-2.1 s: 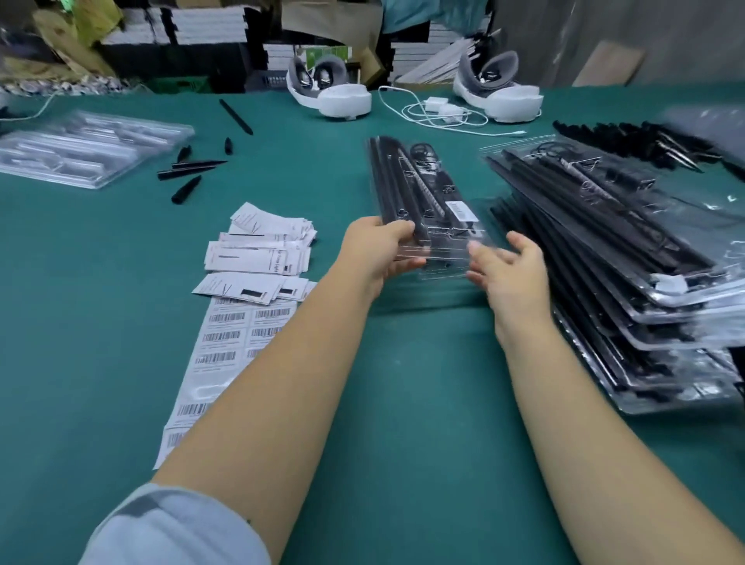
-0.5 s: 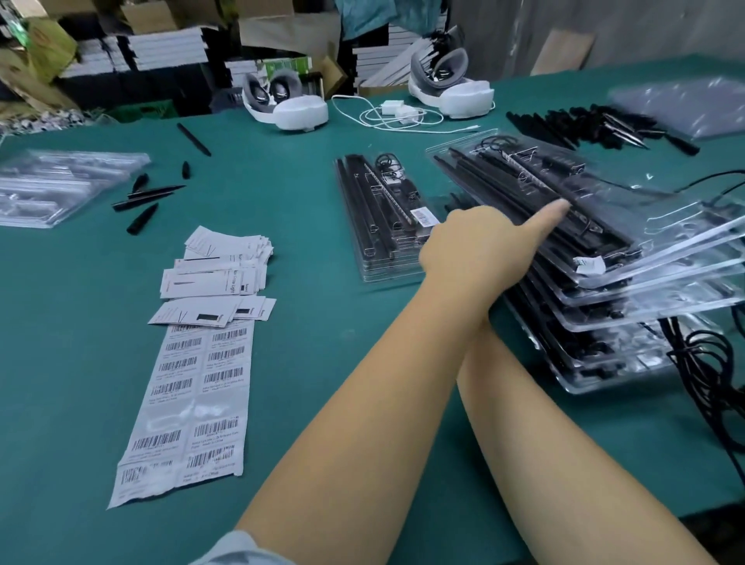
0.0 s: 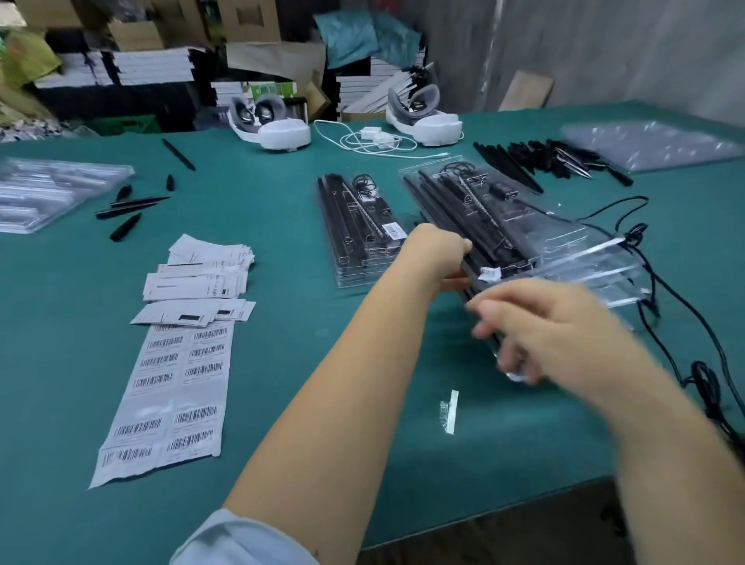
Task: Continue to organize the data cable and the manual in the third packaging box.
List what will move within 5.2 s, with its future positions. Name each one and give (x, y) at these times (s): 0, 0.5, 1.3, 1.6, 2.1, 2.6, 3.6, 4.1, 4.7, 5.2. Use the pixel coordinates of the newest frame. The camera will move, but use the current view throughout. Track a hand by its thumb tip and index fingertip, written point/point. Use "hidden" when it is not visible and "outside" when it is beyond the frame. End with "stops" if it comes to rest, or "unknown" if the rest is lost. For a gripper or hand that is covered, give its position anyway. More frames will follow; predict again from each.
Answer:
clear plastic package with black rods: (506, 218) (511, 223) (270, 241) (270, 276) (278, 284) (284, 291) (272, 296) (250, 292) stops
black USB cable: (640, 239) (700, 311) (421, 406) (369, 371) (380, 392) (387, 394) (380, 397) (378, 397) (363, 405) (352, 417)
left hand: (466, 247)/(461, 248) (453, 248)/(460, 247) (226, 291)/(240, 281) (226, 304)/(231, 309) (233, 302)/(219, 300) (232, 317)/(233, 335) (241, 357)/(249, 322) (194, 313)/(218, 302) (313, 301)/(321, 315) (298, 309)/(290, 321)
right hand: (479, 301)/(466, 309) (658, 318)/(679, 312) (393, 219)/(375, 211) (369, 249)/(349, 240) (365, 281)/(348, 280) (364, 296)/(353, 306) (355, 305)/(355, 318) (349, 307)/(351, 320) (316, 318)/(310, 322) (329, 310)/(322, 311)

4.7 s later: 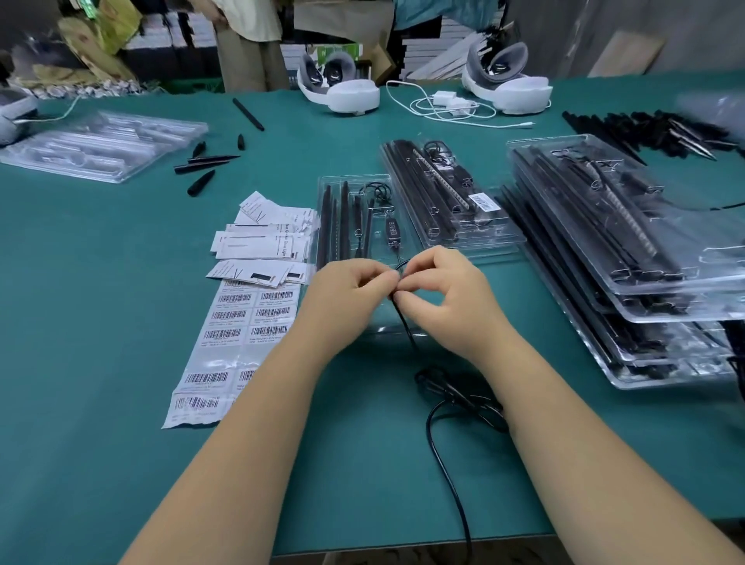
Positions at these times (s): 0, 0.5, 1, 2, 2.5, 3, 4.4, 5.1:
black USB cable: (454, 393) (444, 404) (485, 425) (503, 433) (492, 406) (466, 388) (432, 268) (432, 268)
left hand: (393, 272)/(401, 289) (384, 279)/(377, 291) (431, 310)/(417, 276) (414, 256)/(424, 269) (404, 244)/(409, 270) (392, 221)/(416, 269) (406, 229)/(403, 267) (401, 224)/(413, 241)
right hand: (395, 291)/(388, 295) (406, 284)/(400, 284) (455, 251)/(440, 253) (460, 245)/(435, 243) (434, 266)/(430, 266) (402, 266)/(399, 278) (453, 256)/(437, 225) (425, 242)/(437, 269)

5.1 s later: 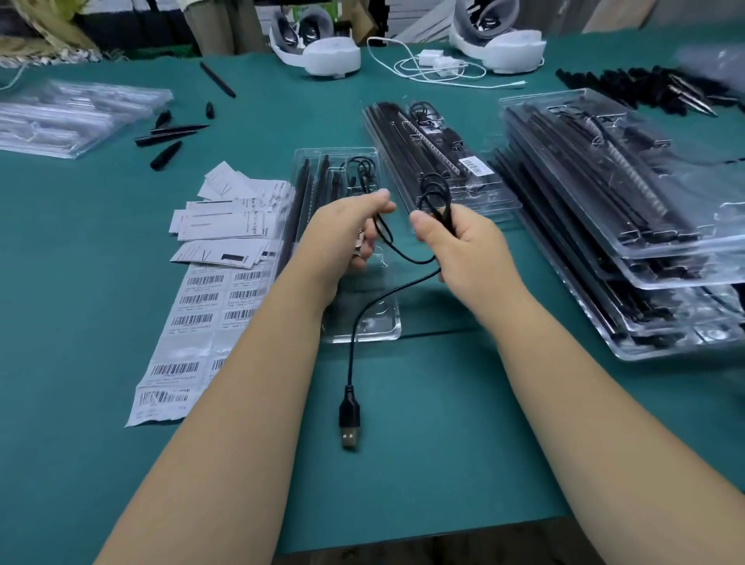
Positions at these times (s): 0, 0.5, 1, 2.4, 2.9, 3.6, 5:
black USB cable: (419, 239) (412, 227) (427, 220) (425, 224) (408, 236) (383, 245) (378, 234)
left hand: (384, 191)/(397, 210) (379, 212)/(383, 250) (398, 194)/(398, 235) (400, 195)/(407, 253) (390, 192)/(404, 228) (401, 203)/(386, 226) (389, 197)/(389, 215)
right hand: (411, 210)/(425, 240) (392, 222)/(394, 229) (407, 218)/(412, 232) (396, 229)/(414, 237) (409, 220)/(411, 205) (386, 245)/(403, 222) (395, 234)/(396, 268)

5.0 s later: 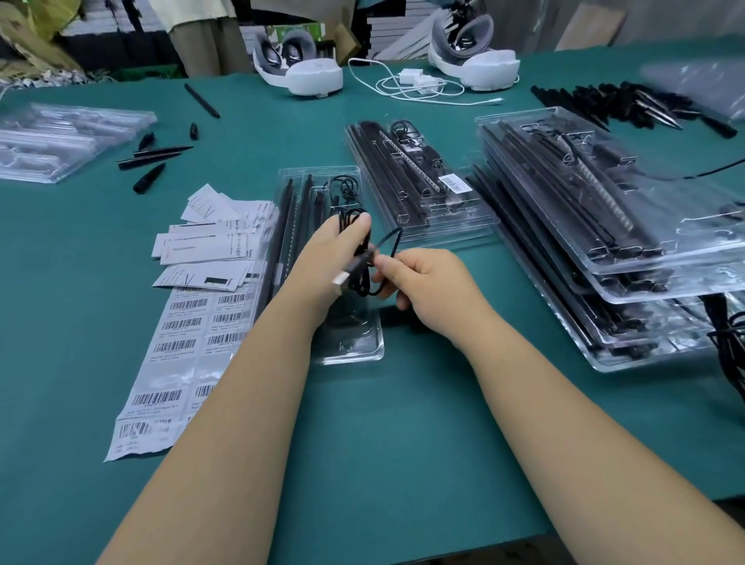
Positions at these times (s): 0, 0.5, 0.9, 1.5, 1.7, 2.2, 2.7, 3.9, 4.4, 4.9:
black USB cable: (360, 254) (370, 246) (364, 248) (372, 254) (367, 248) (368, 251) (374, 261) (381, 247) (378, 249) (373, 242)
left hand: (370, 217)/(370, 235) (408, 250)/(386, 276) (383, 218)/(374, 263) (394, 222)/(384, 260) (385, 218)/(378, 259) (365, 211)/(395, 220) (384, 217)/(410, 210) (414, 243)/(403, 259) (398, 225)/(387, 259) (390, 220)/(383, 257)
right hand: (377, 254)/(378, 287) (379, 271)/(386, 302) (411, 245)/(402, 229) (378, 247)/(380, 239) (373, 257)/(388, 239) (363, 269)/(356, 226) (350, 295)/(351, 267) (365, 276)/(353, 254) (357, 287)/(360, 281) (363, 278)/(365, 288)

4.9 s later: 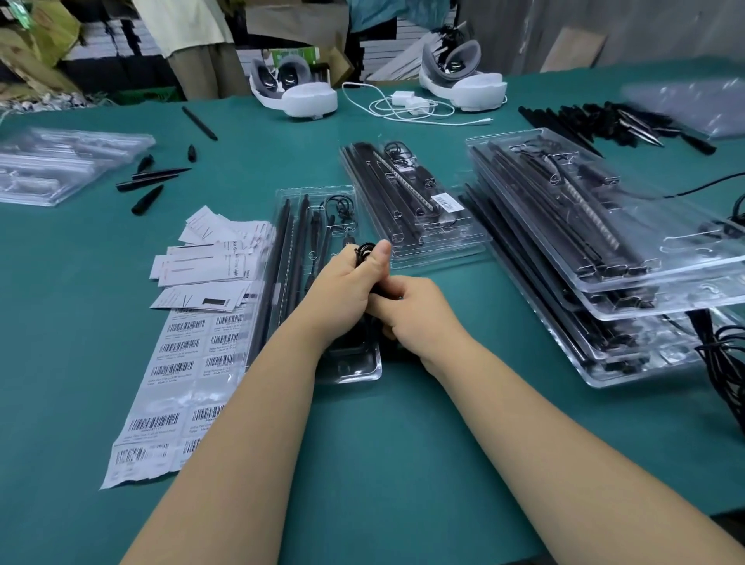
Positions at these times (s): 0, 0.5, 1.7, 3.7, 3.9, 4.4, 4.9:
clear plastic package with black rods: (315, 281) (315, 281) (315, 281) (303, 289) stops
black USB cable: (369, 262) (369, 270) (365, 284) (330, 341) (321, 348) (318, 344) (314, 335)
left hand: (385, 240)/(379, 277) (395, 265)/(389, 286) (380, 274)/(381, 293) (323, 338)/(300, 327) (326, 339)/(305, 332) (354, 348)/(317, 343) (332, 328)/(329, 288)
right hand: (359, 297)/(361, 307) (364, 290)/(356, 294) (361, 308)/(358, 307) (347, 311)/(324, 299) (339, 328)/(327, 314) (326, 340)/(332, 326) (347, 329)/(332, 318)

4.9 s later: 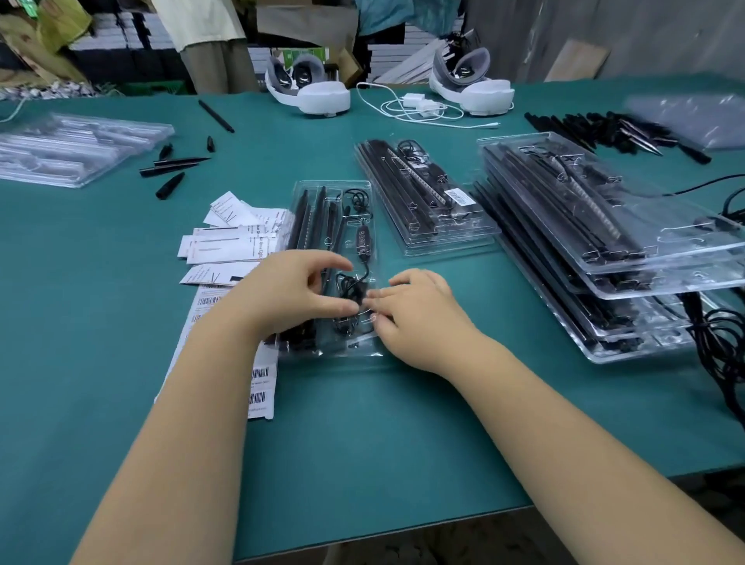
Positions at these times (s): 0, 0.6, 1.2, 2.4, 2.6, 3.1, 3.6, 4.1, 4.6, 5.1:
clear plastic package with black rods: (331, 267) (332, 264) (334, 263) (348, 261) (348, 261) (348, 261) (348, 261) (354, 258) (352, 261) (352, 254)
black USB cable: (353, 297) (387, 291) stops
folded white paper manual: hidden hidden hidden (258, 259) (269, 261) (362, 221) (421, 265) (438, 275) (451, 304) (441, 291)
left hand: (357, 302)/(354, 266) (361, 311)/(357, 262) (344, 344)/(345, 272) (247, 248)/(229, 277) (261, 234)/(256, 254) (274, 174)/(287, 185) (429, 299)/(411, 294) (411, 342)/(386, 301) (424, 335)/(383, 289) (400, 277)/(377, 313)
right hand: (369, 305)/(354, 297) (370, 306)/(378, 319) (375, 305)/(373, 268) (401, 283)/(390, 288) (407, 274)/(394, 280) (423, 233)/(404, 238) (418, 258)/(404, 263) (437, 264)/(424, 257) (449, 292)/(442, 288) (440, 281)/(430, 278)

